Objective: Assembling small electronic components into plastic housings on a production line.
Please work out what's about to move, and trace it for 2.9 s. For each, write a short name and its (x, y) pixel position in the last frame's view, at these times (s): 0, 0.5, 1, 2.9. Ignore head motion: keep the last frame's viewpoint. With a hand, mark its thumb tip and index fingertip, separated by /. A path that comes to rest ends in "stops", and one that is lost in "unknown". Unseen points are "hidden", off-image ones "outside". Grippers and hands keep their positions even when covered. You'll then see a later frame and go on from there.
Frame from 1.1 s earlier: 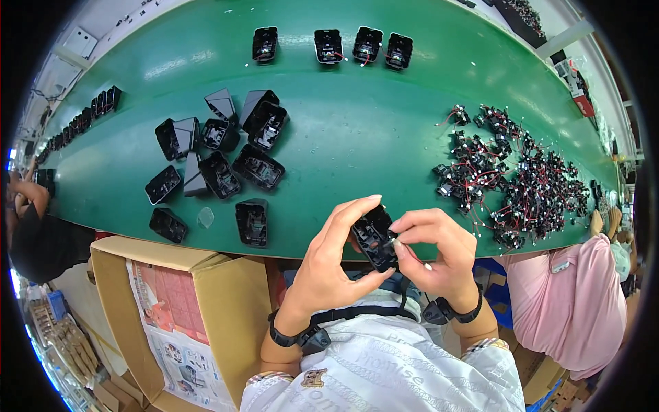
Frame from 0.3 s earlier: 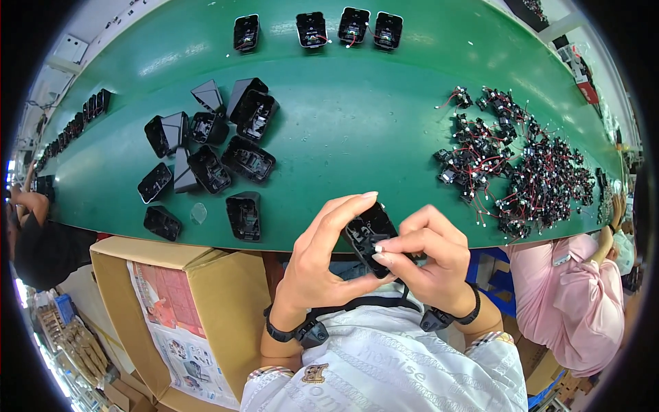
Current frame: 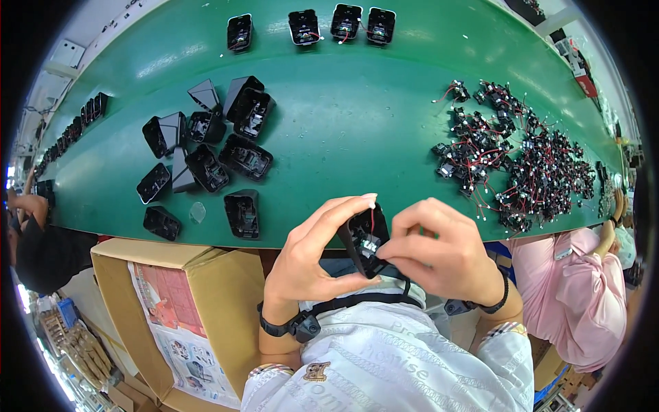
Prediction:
black plastic housing: (366, 239) (366, 240) (366, 246) (389, 220)
left hand: (376, 273)/(370, 196) (373, 268)/(380, 201) (372, 288)/(367, 200) (399, 244)/(383, 182)
right hand: (396, 256)/(388, 251) (379, 255)/(378, 244) (382, 264)/(384, 258) (413, 245)/(394, 228)

